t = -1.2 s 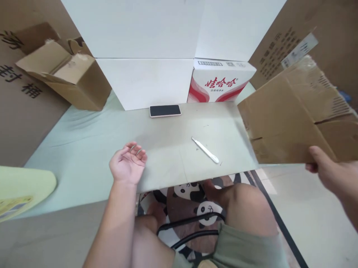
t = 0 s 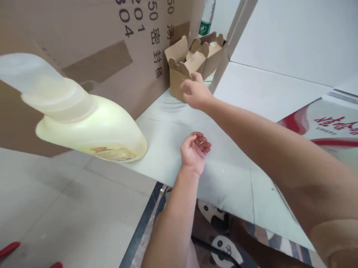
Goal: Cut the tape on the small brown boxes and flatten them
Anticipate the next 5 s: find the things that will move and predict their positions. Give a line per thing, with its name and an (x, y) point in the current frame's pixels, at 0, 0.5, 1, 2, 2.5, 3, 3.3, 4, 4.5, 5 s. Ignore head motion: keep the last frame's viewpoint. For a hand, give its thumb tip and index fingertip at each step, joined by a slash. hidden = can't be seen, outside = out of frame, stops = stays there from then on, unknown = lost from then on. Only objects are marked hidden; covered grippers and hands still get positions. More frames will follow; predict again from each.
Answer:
small brown box with taped bottom: (184, 73) (190, 90) (255, 174) (240, 177) (250, 153) (226, 171) (223, 161) (223, 161) (223, 156) (225, 157)
white utility knife: (290, 198) (290, 198) (290, 198) (290, 198) (290, 198) (283, 194) (279, 192) (314, 207) (294, 202) (295, 212)
left hand: (196, 136)/(199, 136) (178, 136)/(179, 140) (222, 140)/(227, 143) (213, 148)/(224, 146) (214, 139)/(219, 150) (217, 148)/(226, 150) (215, 144)/(227, 142) (225, 151)/(230, 148) (230, 151)/(232, 146) (237, 154)/(236, 146)
right hand: (187, 96)/(183, 90) (201, 107)/(195, 104) (308, 239)/(297, 232) (290, 216)/(284, 199) unknown

